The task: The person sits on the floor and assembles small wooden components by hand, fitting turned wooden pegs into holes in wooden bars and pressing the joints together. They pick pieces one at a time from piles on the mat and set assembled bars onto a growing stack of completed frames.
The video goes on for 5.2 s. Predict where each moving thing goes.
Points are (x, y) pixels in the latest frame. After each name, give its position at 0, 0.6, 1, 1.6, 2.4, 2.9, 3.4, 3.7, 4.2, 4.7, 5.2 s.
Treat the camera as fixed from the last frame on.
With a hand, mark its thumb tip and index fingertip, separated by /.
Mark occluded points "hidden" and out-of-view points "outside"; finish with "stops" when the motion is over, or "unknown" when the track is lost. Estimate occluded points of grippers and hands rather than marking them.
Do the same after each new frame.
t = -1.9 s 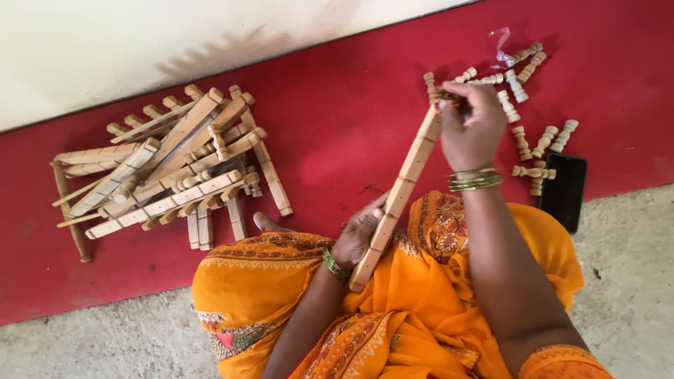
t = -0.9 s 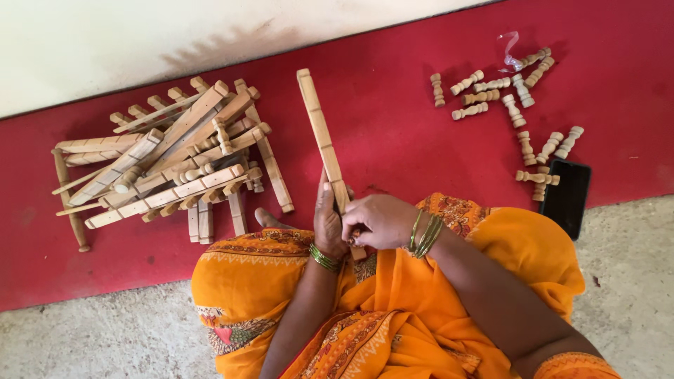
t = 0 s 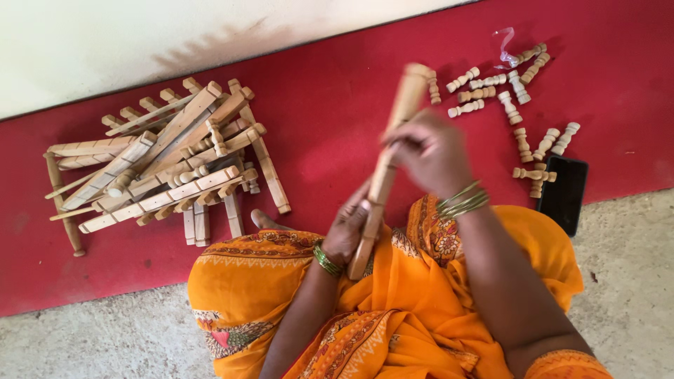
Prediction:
long grooved wooden bar: (384, 174) (357, 168) (396, 181) (346, 168) (312, 173) (396, 185) (315, 165) (325, 162) (320, 161) (389, 172) (338, 158)
small dark patterned cloth wad: (396, 146) (367, 177) (435, 116) (359, 190) (344, 251) (452, 101) (345, 248) (356, 197) (348, 240) (422, 121) (352, 213)
left hand: (367, 203)/(374, 181) (344, 192)/(352, 169) (370, 209)/(379, 183) (334, 190)/(345, 168) (304, 188)/(313, 170) (370, 211)/(383, 187) (310, 186)/(320, 169) (330, 187)/(326, 168) (318, 183)/(323, 165) (367, 203)/(378, 184) (329, 184)/(343, 167)
right hand: (391, 145)/(390, 141) (364, 178)/(363, 175) (428, 108)/(431, 103) (352, 196)/(350, 194) (340, 264)/(331, 262) (448, 95)/(449, 88) (343, 258)/(336, 256) (357, 200)/(353, 196) (346, 247)/(341, 244) (413, 119)/(412, 114) (347, 220)/(342, 217)

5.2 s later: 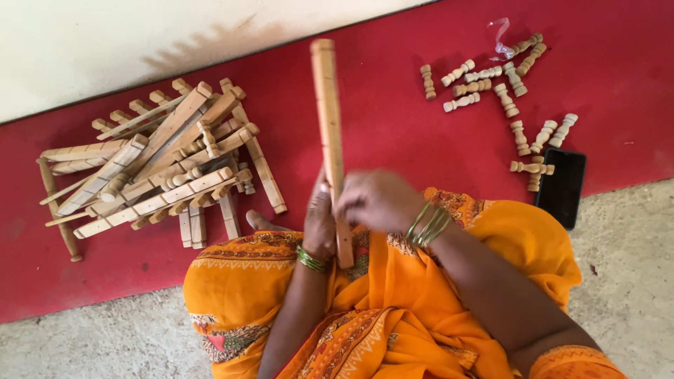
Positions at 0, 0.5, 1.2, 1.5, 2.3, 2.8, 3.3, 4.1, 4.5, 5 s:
long grooved wooden bar: (334, 156) (311, 170) (389, 173) (360, 166) (314, 162) (393, 179) (292, 164) (315, 175) (322, 175) (391, 177)
small dark patterned cloth wad: (349, 211) (356, 195) (443, 96) (371, 173) (351, 238) (443, 99) (348, 250) (361, 226) (350, 230) (435, 103)
left hand: (325, 182)/(339, 165) (314, 184)/(328, 181) (366, 204)/(378, 184) (346, 191)/(357, 174) (309, 182)/(315, 160) (370, 208)/(376, 183) (300, 182)/(301, 164) (316, 181)/(323, 160) (310, 182)/(338, 170) (371, 200)/(389, 213)
right hand: (344, 218)/(339, 215) (355, 201)/(345, 195) (433, 96)/(435, 88) (364, 172)/(362, 169) (349, 245)/(345, 244) (442, 97)/(443, 84) (346, 259)/(339, 262) (360, 244)/(348, 242) (348, 240)/(344, 237) (429, 103)/(433, 97)

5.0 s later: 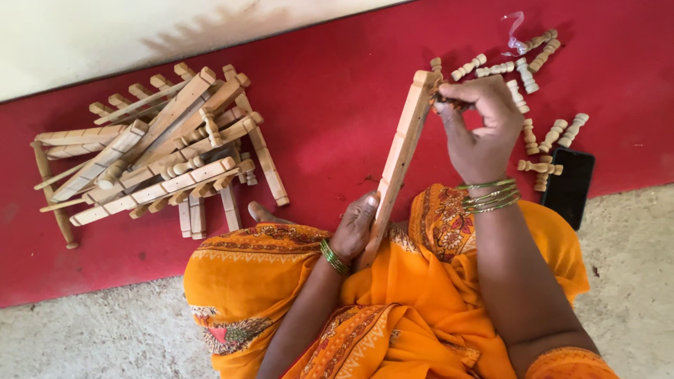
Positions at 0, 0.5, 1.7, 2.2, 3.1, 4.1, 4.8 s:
long grooved wooden bar: (395, 172) (290, 157) (326, 152) (316, 154) stops
small dark patterned cloth wad: (445, 98) (337, 237) (386, 141) (374, 143) (383, 146) stops
left hand: (374, 195)/(391, 208) (298, 172)/(311, 152) (349, 156)/(344, 119) (341, 162)/(344, 135) (342, 171)/(351, 139) (345, 168)/(351, 132) (345, 169)/(352, 132)
right hand: (439, 97)/(444, 91) (338, 243)/(334, 243) (385, 146)/(380, 140) (369, 150)/(364, 141) (380, 149)/(374, 142) (378, 144)/(372, 136) (383, 145)/(378, 139)

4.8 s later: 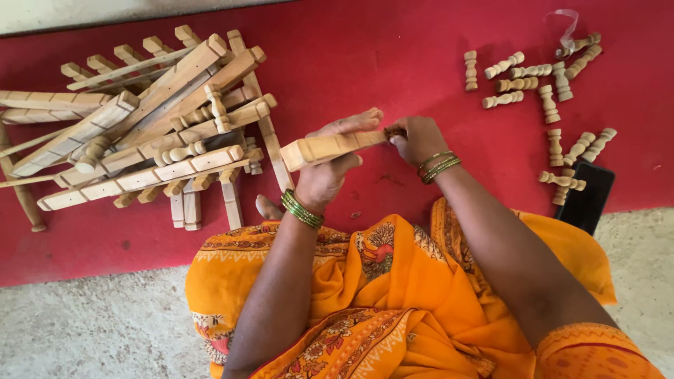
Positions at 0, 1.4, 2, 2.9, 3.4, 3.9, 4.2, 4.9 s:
long grooved wooden bar: (335, 145) (331, 147) (333, 145) (325, 83) (386, 132) (349, 115) (333, 134) (341, 152)
small dark patterned cloth wad: (394, 133) (387, 133) (394, 132) (394, 124) (406, 94) (399, 94) (383, 112) (392, 129)
left hand: (359, 163)/(374, 125) (360, 160)/(374, 117) (360, 161)/(374, 123) (360, 134)/(355, 112) (372, 138)/(392, 119) (326, 126)/(336, 100) (316, 137)/(320, 131) (294, 151)/(321, 158)
right hand: (390, 134)/(386, 127) (383, 140)/(378, 133) (386, 140)/(384, 133) (385, 128)/(383, 124) (410, 100)/(414, 89) (408, 95)/(403, 91) (393, 115)/(388, 106) (387, 127)/(386, 125)

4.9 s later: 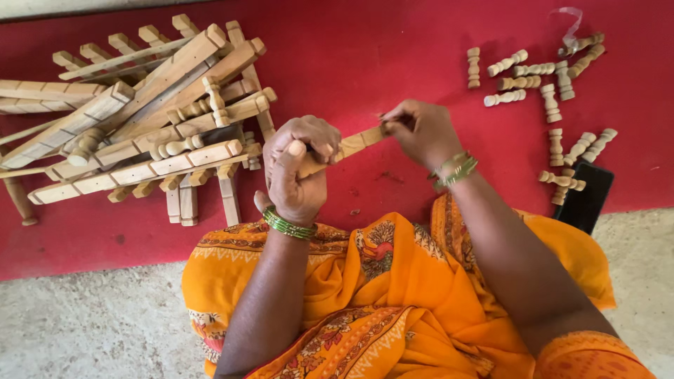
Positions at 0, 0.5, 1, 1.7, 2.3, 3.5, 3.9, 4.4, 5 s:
long grooved wooden bar: (342, 148) (323, 161) (330, 151) (329, 153) (331, 144) (330, 145) (312, 152) stops
small dark patterned cloth wad: (392, 125) (361, 142) (406, 123) (393, 127) (410, 120) (403, 118) (373, 144) (365, 149) (378, 141)
left hand: (295, 147)/(321, 154) (303, 141)/(328, 149) (288, 140)/(315, 142) (279, 142)/(310, 142) (255, 147)/(309, 136) (354, 120)/(350, 127) (340, 123)/(338, 133) (349, 122)/(345, 132) (338, 119)/(336, 128)
right hand: (388, 124)/(386, 122) (375, 150)/(371, 143) (398, 123)/(392, 123) (386, 132)/(378, 126) (406, 119)/(402, 113) (397, 115)/(395, 111) (372, 149)/(370, 145) (369, 148)/(369, 144) (375, 145)/(373, 139)

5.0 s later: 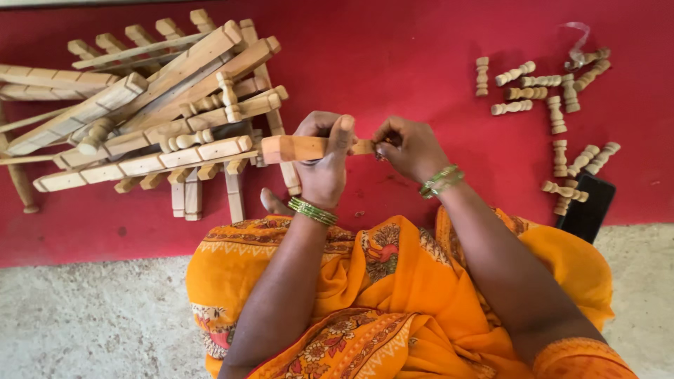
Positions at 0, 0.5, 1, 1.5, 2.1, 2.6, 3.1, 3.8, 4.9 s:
long grooved wooden bar: (318, 148) (324, 149) (328, 142) (331, 123) (321, 148) (313, 153) (317, 152) (330, 105) (174, 111)
small dark patterned cloth wad: (383, 145) (390, 144) (394, 144) (402, 140) (377, 139) (374, 141) (389, 137) hidden hidden
left hand: (347, 120)/(344, 129) (348, 122)/(347, 130) (346, 133)/(330, 100) (332, 125)/(326, 97) (312, 140)/(318, 120) (332, 144)/(336, 123) (335, 143)/(340, 122) (369, 120)/(356, 103) (160, 118)/(155, 123)
right hand: (380, 148)/(379, 143) (390, 144)/(386, 139) (394, 142)/(389, 134) (395, 145)/(400, 136) (367, 142)/(364, 141) (370, 146)/(374, 139) (379, 145)/(380, 140) (445, 92)/(434, 88) (488, 105)/(519, 97)

